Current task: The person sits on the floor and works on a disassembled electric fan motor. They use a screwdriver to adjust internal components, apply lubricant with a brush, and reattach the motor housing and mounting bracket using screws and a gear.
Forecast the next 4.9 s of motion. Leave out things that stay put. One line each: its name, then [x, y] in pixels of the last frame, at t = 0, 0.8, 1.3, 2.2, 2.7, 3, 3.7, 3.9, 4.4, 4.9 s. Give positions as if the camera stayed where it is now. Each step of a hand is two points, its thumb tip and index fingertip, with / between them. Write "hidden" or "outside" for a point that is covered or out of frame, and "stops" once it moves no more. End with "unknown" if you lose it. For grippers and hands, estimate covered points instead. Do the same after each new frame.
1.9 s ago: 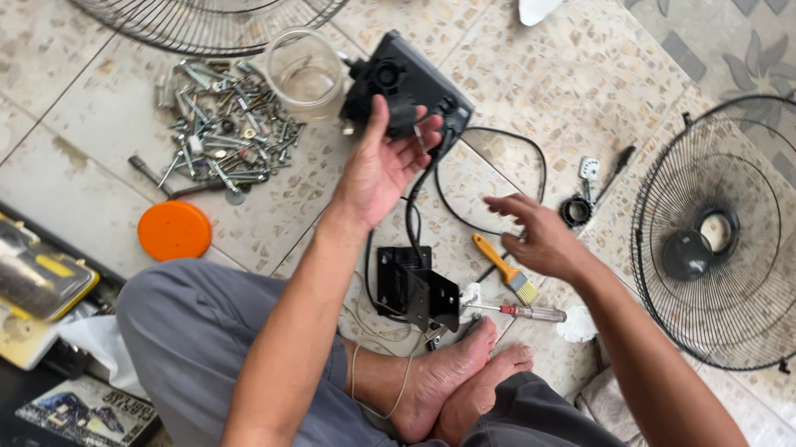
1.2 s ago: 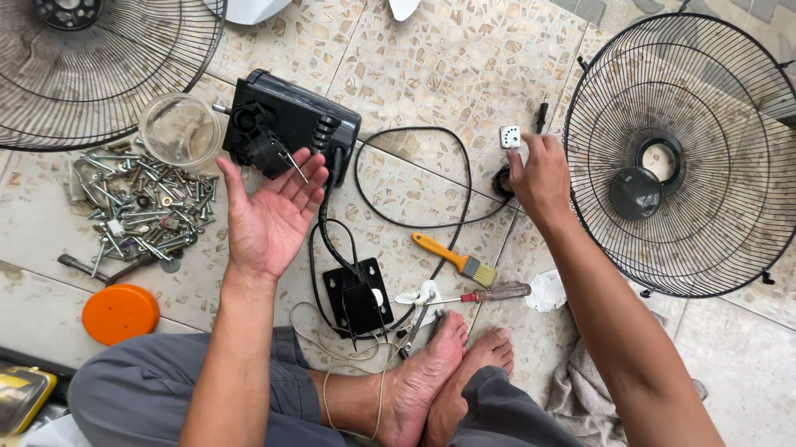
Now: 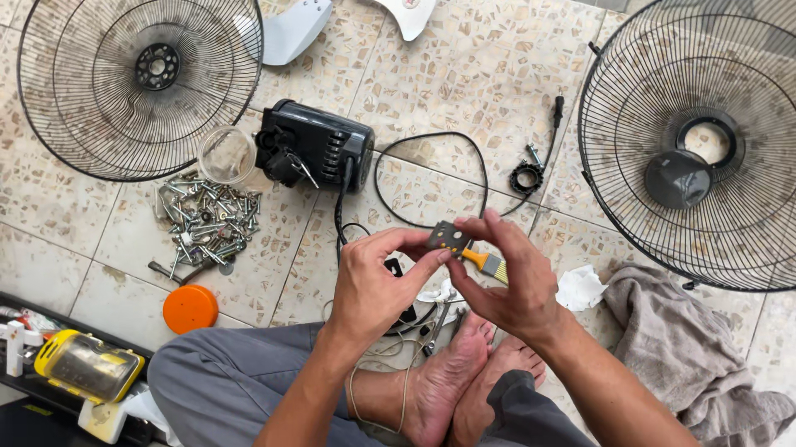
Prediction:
small perforated metal plate: [448, 238] [443, 248] [444, 252] [416, 237] [423, 235] [423, 231] [424, 222] [419, 229] [398, 233] [373, 236]
crumpled white tissue: [438, 292] [438, 292] [438, 292] [438, 298] [429, 242] [428, 243] [446, 224] [440, 232] [426, 226] [486, 204]
left hand: [446, 254]/[434, 238] [435, 248]/[427, 226] [444, 256]/[446, 217] [428, 258]/[418, 208] [432, 256]/[437, 211] [432, 255]/[431, 213] [423, 245]/[430, 219] [411, 240]/[420, 220] [402, 239]/[422, 220] [359, 243]/[378, 217]
right hand: [451, 257]/[490, 210] [446, 268]/[475, 221] [443, 275]/[475, 228] [445, 289]/[448, 285] [448, 246]/[441, 224] [444, 246]/[435, 229] [456, 247]/[448, 226] [452, 260]/[436, 238] [427, 243]/[422, 225] [479, 215]/[480, 203]

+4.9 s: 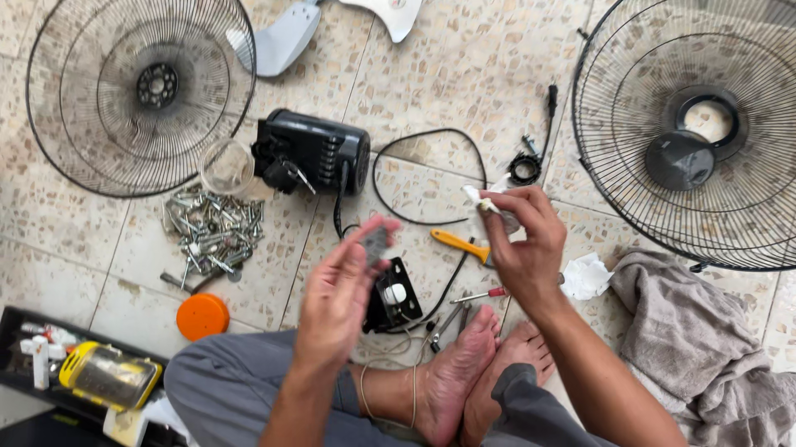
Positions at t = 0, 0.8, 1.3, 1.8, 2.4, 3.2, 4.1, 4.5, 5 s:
black metal mounting bracket: [391, 296] [400, 282] [394, 283] [391, 280] [400, 271] [378, 291] [370, 298] [370, 296] [358, 306]
small perforated metal plate: [374, 242] [377, 300] [370, 303] [370, 301] [370, 299] [348, 304] [355, 313] hidden hidden
crumpled white tissue: [489, 202] [478, 267] stops
left hand: [359, 250]/[378, 223] [380, 319]/[376, 254] [378, 315]/[372, 282] [378, 325]/[366, 293] [378, 311]/[368, 288] [355, 315]/[344, 271] [363, 306]/[349, 270] [376, 316]/[354, 263] [375, 307]/[349, 276]
right hand: [483, 214]/[483, 201] [394, 304]/[382, 272] [391, 307]/[383, 271] [387, 303]/[381, 267] [391, 304]/[385, 268] [387, 330]/[376, 273] [394, 321]/[383, 282] [404, 279]/[393, 255] [371, 294]/[362, 275]

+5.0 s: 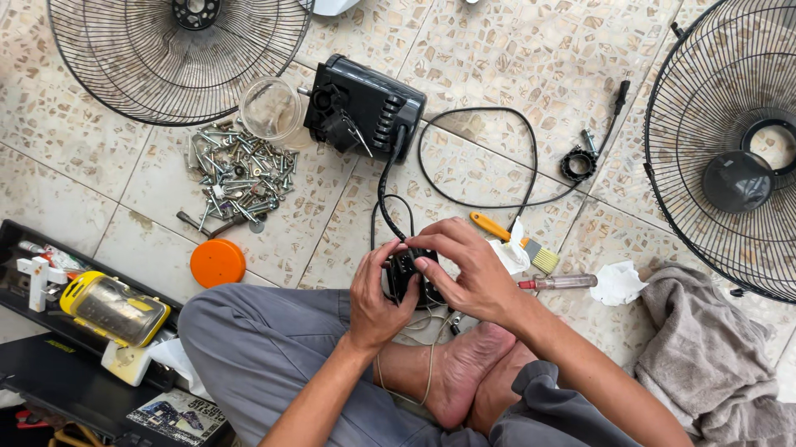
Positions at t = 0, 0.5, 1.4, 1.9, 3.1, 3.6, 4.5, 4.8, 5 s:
black metal mounting bracket: [412, 274] [414, 280] [417, 262] [416, 269] [408, 274] [420, 265] [399, 274] [389, 279] [384, 279]
small perforated metal plate: hidden hidden hidden [398, 273] hidden [410, 282] [377, 286] [361, 279] [349, 279]
left hand: [413, 274]/[394, 240] [417, 281]/[398, 250] [421, 296]/[400, 252] [414, 281]/[393, 243] [416, 289]/[402, 229] [414, 298]/[382, 238] [387, 296]/[375, 273] [361, 291]/[350, 273] [352, 290]/[329, 260]
right hand: [421, 263]/[411, 242] [409, 261]/[404, 249] [417, 279]/[407, 254] [412, 263]/[398, 238] [425, 295]/[393, 226] [423, 303]/[400, 232] [391, 303]/[381, 268] [386, 312]/[369, 245] [395, 308]/[371, 243]

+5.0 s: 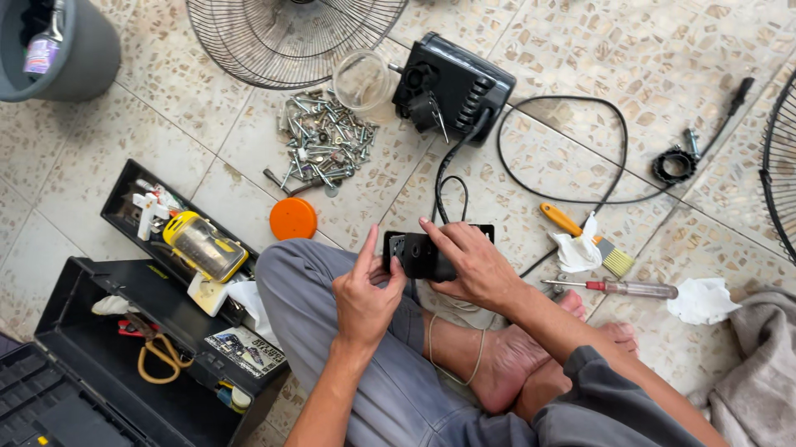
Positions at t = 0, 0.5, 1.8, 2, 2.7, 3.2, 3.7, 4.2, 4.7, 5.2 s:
black metal mounting bracket: [430, 253] [432, 253] [470, 285] [472, 289] [432, 263] [433, 243] [443, 227] [447, 224] [445, 215] [445, 211]
small perforated metal plate: [397, 248] [398, 243] [422, 232] [428, 230] hidden hidden hidden hidden hidden hidden
left hand: [399, 259]/[381, 227] [398, 251]/[384, 213] [436, 245]/[418, 225] [440, 220]/[421, 218] [356, 168]/[384, 173] [376, 139]/[415, 145] [396, 102]/[434, 118] [399, 94]/[438, 121] [400, 88]/[438, 113] [404, 81]/[440, 105]
right hand: [436, 285]/[423, 216] [435, 275]/[427, 218] [440, 233]/[447, 205] [445, 232]/[451, 210] [439, 199]/[447, 182] [459, 135]/[485, 113] [455, 190]/[447, 162] [453, 177]/[453, 146] [458, 165]/[454, 145] [453, 160]/[449, 138]

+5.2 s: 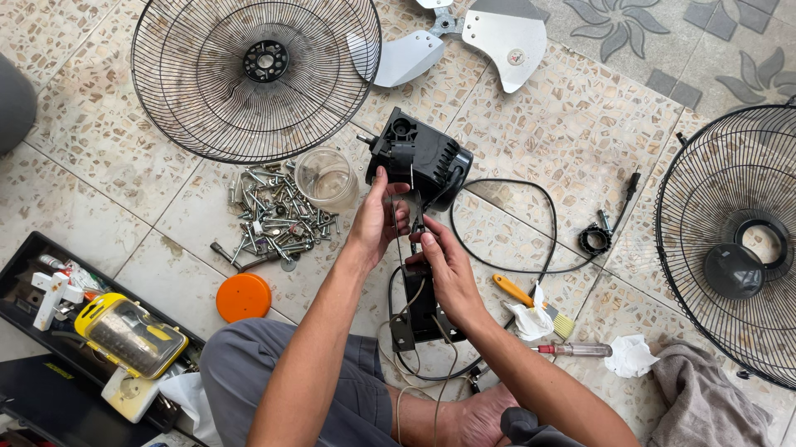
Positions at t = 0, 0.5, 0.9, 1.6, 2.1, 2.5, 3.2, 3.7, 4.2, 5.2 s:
black fan motor housing: [419, 159] [423, 161] [430, 159] [414, 170] [395, 167] [372, 163] [371, 160] [391, 154] [406, 158] [415, 159]
black metal mounting bracket: [418, 283] [412, 274] [414, 259] [414, 277] [404, 276] [402, 271] [396, 267] [396, 275] [396, 282] [385, 283]
left hand: [380, 169]/[409, 189] [368, 133]/[393, 179] [400, 123]/[408, 177] [384, 176]/[391, 198] [388, 182]/[399, 203] [387, 182]/[403, 206] [389, 184]/[396, 204] [386, 188]/[390, 205] [388, 198]/[396, 209] [381, 227]/[382, 205]
right hand: [426, 236]/[419, 217] [423, 225]/[414, 216] [430, 212]/[417, 207] [421, 227]/[410, 224] [419, 235]/[413, 237] [425, 228]/[419, 231] [414, 221]/[410, 226] [413, 227]/[414, 229] [405, 200]/[400, 220] [397, 203]/[400, 222]

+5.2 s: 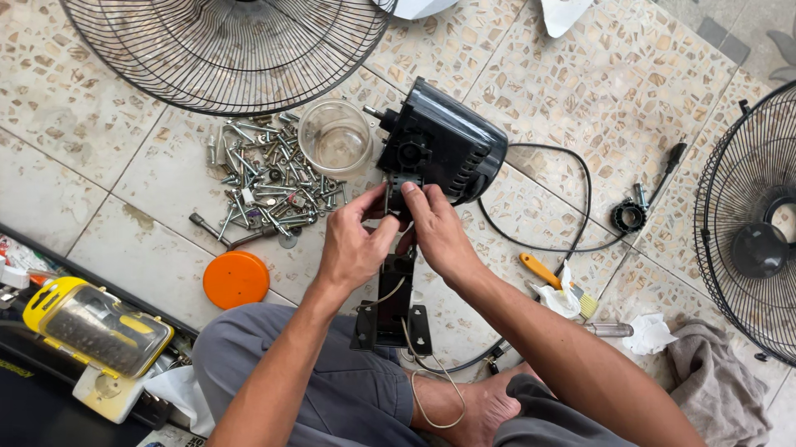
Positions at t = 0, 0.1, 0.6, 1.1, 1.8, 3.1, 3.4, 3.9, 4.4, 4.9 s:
black fan motor housing: [444, 139] [447, 138] [453, 137] [453, 141] [459, 165] stops
black metal mounting bracket: [394, 283] [394, 283] [398, 281] [399, 278] [380, 267] [422, 300] stops
silver bolt: [641, 195] [641, 195] [641, 195] [641, 195] [641, 195] [625, 199] [608, 229] [559, 314] [549, 327] [516, 322]
left hand: [390, 215]/[386, 183] [389, 216]/[387, 183] [391, 220]/[384, 180] [388, 208]/[386, 179] [360, 218]/[366, 194] [556, 309]/[564, 299] [566, 287]/[566, 265] [537, 317]/[533, 287] [533, 330]/[518, 320] [489, 314]/[486, 299]
right hand: [409, 185]/[405, 204] [408, 186]/[404, 202] [406, 184]/[404, 202] [415, 185]/[401, 203] [402, 241]/[393, 209] [613, 200]/[620, 203] [591, 235]/[594, 233] [548, 306]/[548, 287] [525, 310]/[526, 292] [504, 313]/[504, 297]

